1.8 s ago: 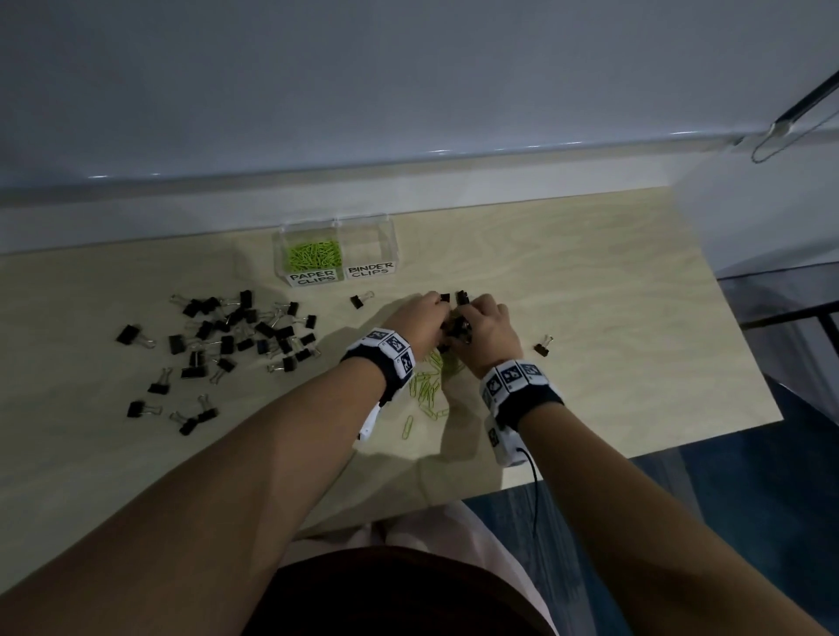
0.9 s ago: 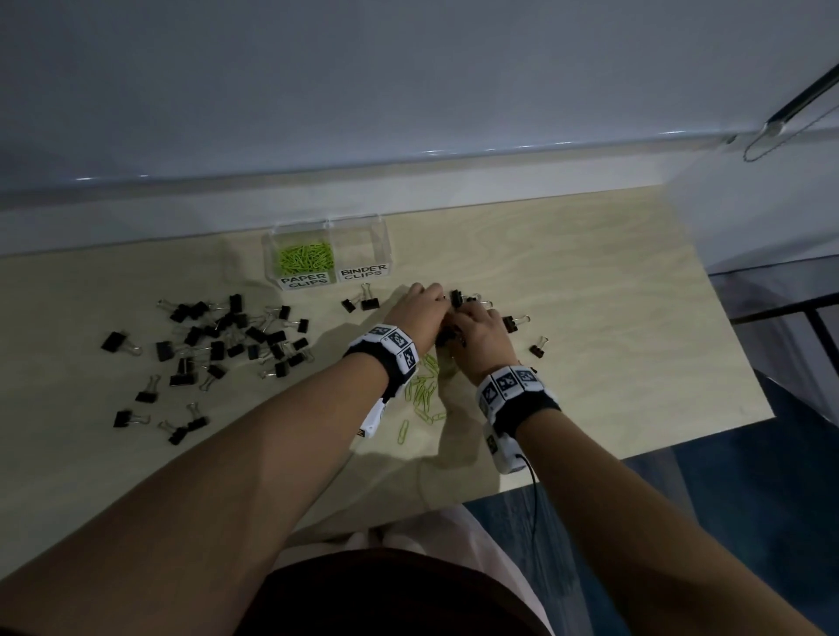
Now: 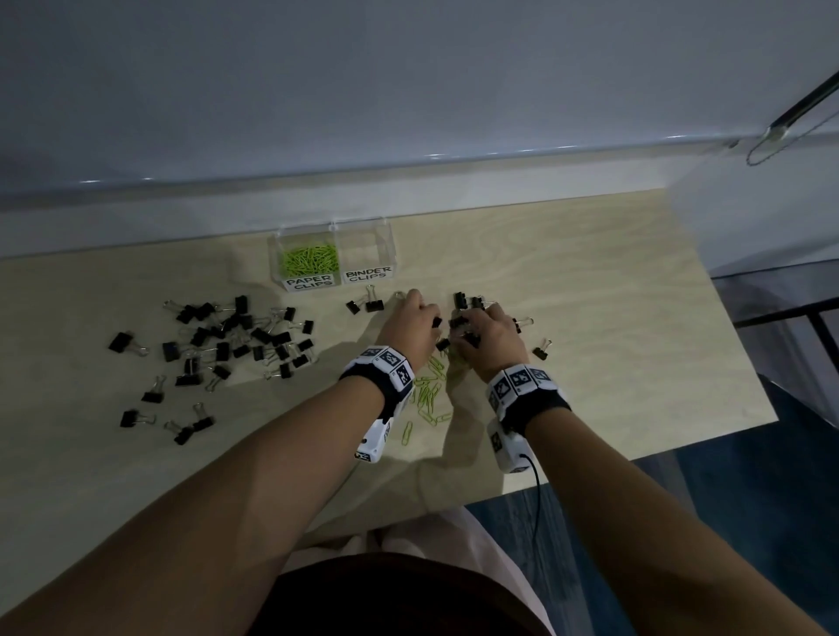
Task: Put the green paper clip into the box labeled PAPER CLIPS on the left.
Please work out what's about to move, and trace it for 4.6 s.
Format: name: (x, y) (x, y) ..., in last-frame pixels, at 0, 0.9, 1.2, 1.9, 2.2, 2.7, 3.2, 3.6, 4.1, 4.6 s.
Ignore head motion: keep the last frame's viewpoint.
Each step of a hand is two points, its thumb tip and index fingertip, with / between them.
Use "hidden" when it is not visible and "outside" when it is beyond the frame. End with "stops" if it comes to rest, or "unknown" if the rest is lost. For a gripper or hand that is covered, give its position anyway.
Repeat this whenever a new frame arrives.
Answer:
bunch of green paper clips: (430, 388) (430, 388) (430, 388) (430, 388) (430, 388) (381, 395) (374, 409) (371, 413) (352, 396) (261, 248)
left hand: (438, 325)/(435, 313) (417, 327)/(411, 319) (396, 317)/(396, 304) (442, 341)/(446, 328) (374, 315)/(374, 302) (369, 379)/(383, 356) (380, 410)/(373, 366) (387, 416)/(385, 352) (356, 380)/(352, 379) (295, 253)/(287, 256)
right hand: (460, 341)/(464, 320) (428, 315)/(427, 313) (466, 326)/(467, 330) (470, 336)/(462, 319) (492, 344)/(482, 328) (404, 391)/(397, 380) (412, 413)/(407, 393) (401, 428)/(400, 370) (421, 371)/(416, 368) (322, 252)/(319, 242)

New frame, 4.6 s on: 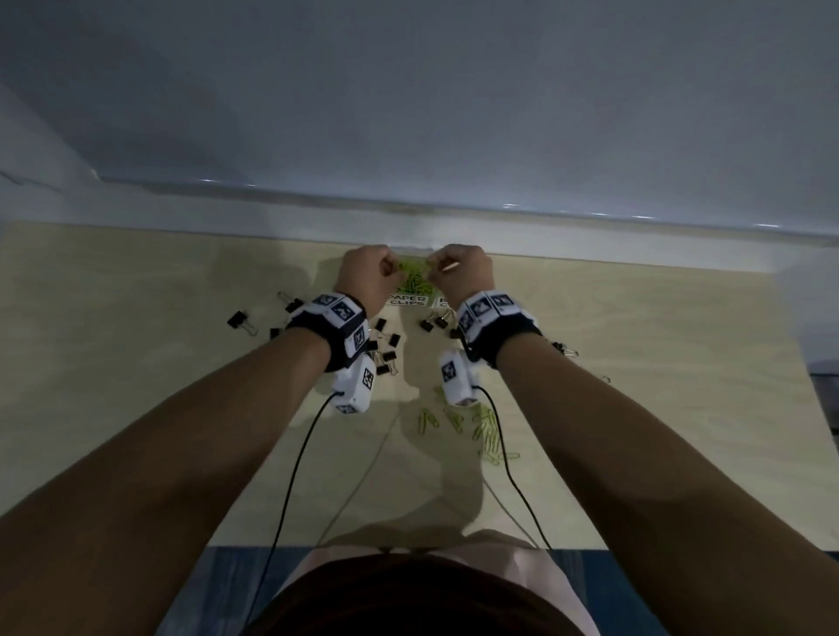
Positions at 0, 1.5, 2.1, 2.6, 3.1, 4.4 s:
small bunch of green paper clips: (469, 420) (463, 406) (413, 276) hidden hidden hidden
left hand: (406, 273)/(398, 274) (446, 400)/(441, 387) (402, 264)/(403, 263) (451, 401)/(458, 377) (458, 443)/(453, 388) (416, 301)/(420, 304)
right hand: (428, 276)/(428, 267) (487, 416)/(481, 410) (424, 269)/(417, 265) (497, 407)/(465, 379) (502, 468)/(501, 415) (469, 319)/(460, 321)

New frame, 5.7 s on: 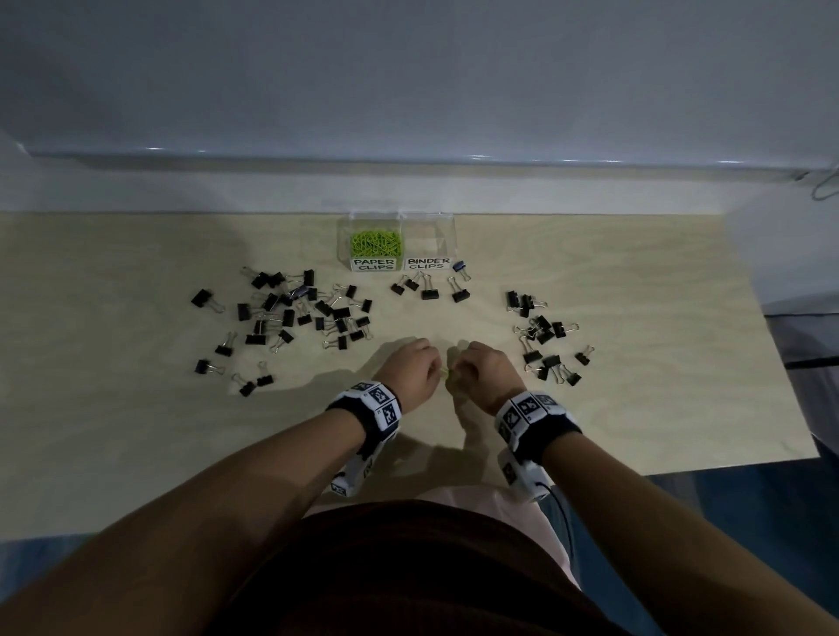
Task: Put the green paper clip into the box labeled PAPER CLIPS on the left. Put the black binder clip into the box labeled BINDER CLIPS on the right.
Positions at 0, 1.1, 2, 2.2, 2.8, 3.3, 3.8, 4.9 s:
black binder clip: (203, 366) (203, 366) (203, 366) (203, 366) (263, 387) (320, 389) hidden hidden
left hand: (439, 368)/(437, 368) (378, 306)/(374, 314) (279, 317)/(248, 292) (315, 330)/(295, 303) (286, 410)/(256, 370) (324, 392)/(323, 375) (328, 394)/(326, 381) (352, 325)/(352, 324)
right hand: (458, 377)/(456, 376) (399, 357)/(400, 343) (508, 328)/(531, 306) (464, 337)/(487, 305) (548, 387)/(552, 371) (486, 373)/(489, 369) (452, 379)/(452, 366) (477, 259)/(466, 253)

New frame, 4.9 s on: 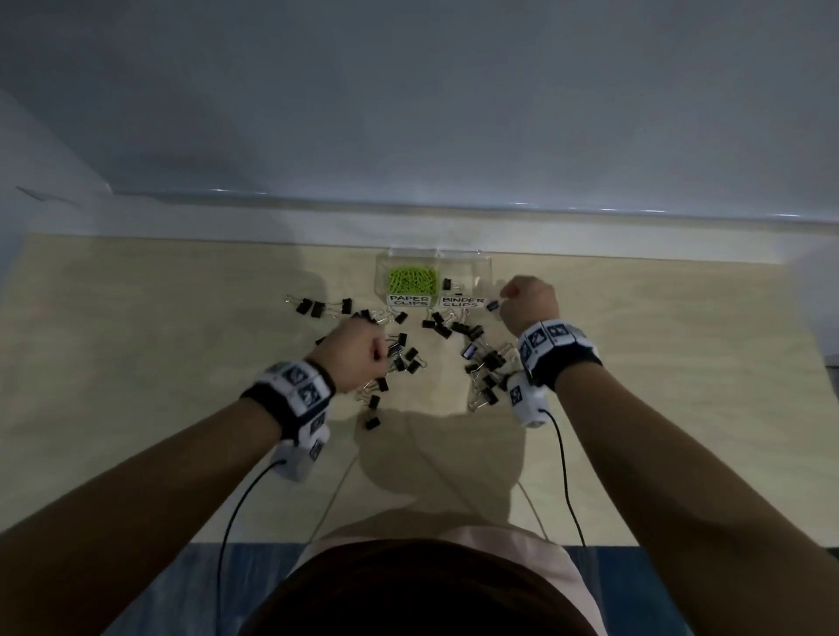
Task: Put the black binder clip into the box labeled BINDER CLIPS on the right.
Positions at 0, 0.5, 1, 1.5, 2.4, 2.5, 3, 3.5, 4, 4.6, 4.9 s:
left hand: (384, 363)/(383, 362) (468, 271)/(467, 267) (446, 334)/(446, 329) (436, 353)/(441, 330) (385, 434)/(385, 414) (383, 434)/(380, 423) (379, 409)/(382, 399) (378, 408)/(377, 406) (374, 399)/(375, 392) (459, 276)/(461, 277) (454, 274)/(455, 263)
right hand: (511, 302)/(501, 295) (503, 351)/(504, 346) (477, 339)/(465, 330) (483, 339)/(482, 335) (483, 417)/(478, 407) (485, 423)/(478, 414) (483, 399)/(483, 381) (489, 396)/(486, 389) (495, 397)/(490, 387) (477, 280)/(477, 264) (517, 328)/(495, 315)

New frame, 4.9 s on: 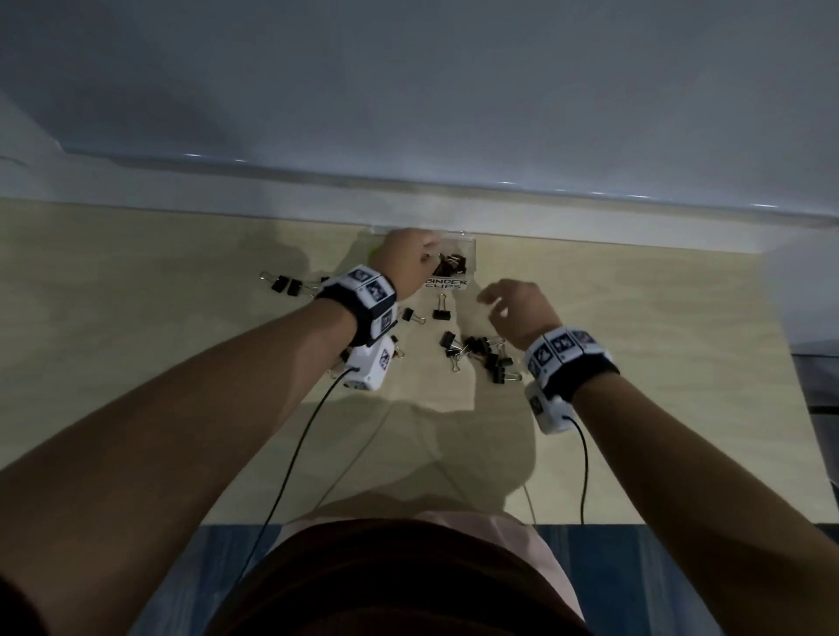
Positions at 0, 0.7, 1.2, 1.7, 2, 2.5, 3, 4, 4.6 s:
black binder clip: hidden (480, 352) (478, 350) (482, 323) (475, 232) hidden hidden hidden hidden
black binder clip: hidden (351, 372) (348, 360) (362, 344) (440, 245) hidden hidden hidden hidden
left hand: (437, 254)/(439, 243) (353, 385)/(353, 370) (348, 366)/(347, 354) (369, 349)/(368, 339) (445, 253)/(442, 241) (445, 312)/(449, 299) (448, 366)/(446, 362) (454, 255)/(448, 246) (394, 346)/(402, 330)
right hand: (499, 312)/(478, 297) (479, 362)/(475, 349) (475, 361)/(474, 350) (484, 338)/(478, 322) (464, 248)/(471, 228) (513, 367)/(506, 343) (496, 391)/(494, 380) (485, 303)/(488, 301) (470, 377)/(465, 368)

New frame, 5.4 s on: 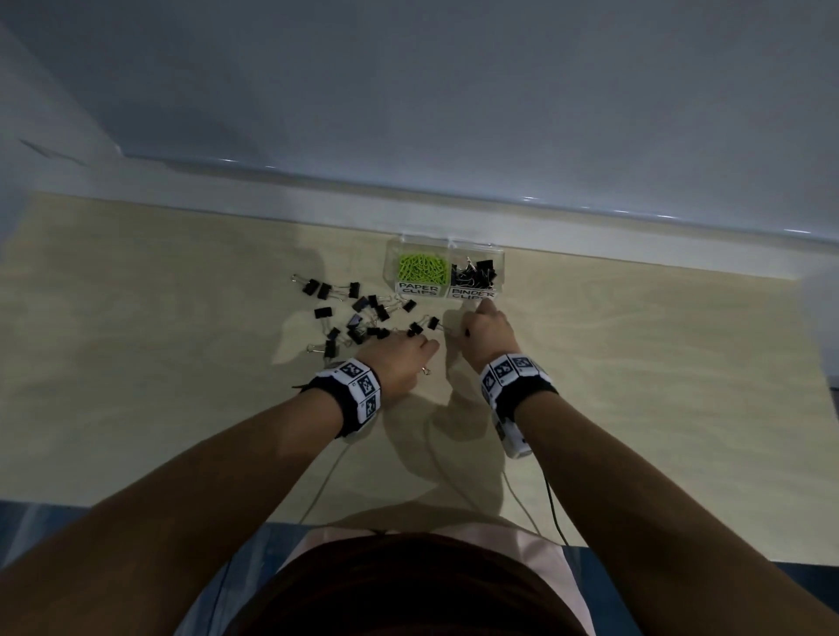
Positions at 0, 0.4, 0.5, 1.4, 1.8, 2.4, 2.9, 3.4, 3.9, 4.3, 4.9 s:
large black binder clip: (482, 294) (489, 277) (485, 266) hidden hidden hidden hidden hidden hidden hidden hidden
left hand: (414, 363)/(427, 350) (418, 364)/(418, 362) (428, 348)/(430, 350) (393, 355)/(400, 342) (386, 358)/(385, 344) (405, 377)/(398, 365) (468, 291)/(460, 290) (313, 282)/(329, 267) (302, 307)/(302, 290) (331, 297)/(331, 288) (318, 296)/(313, 296)
right hand: (461, 330)/(468, 322) (480, 280)/(481, 273) (483, 269)/(482, 260) (430, 333)/(430, 327) (424, 336)/(418, 331) (476, 366)/(473, 367) (491, 261)/(496, 262) (416, 288)/(407, 293) (362, 292)/(348, 288) (368, 332)/(352, 310) (380, 321)/(364, 310)

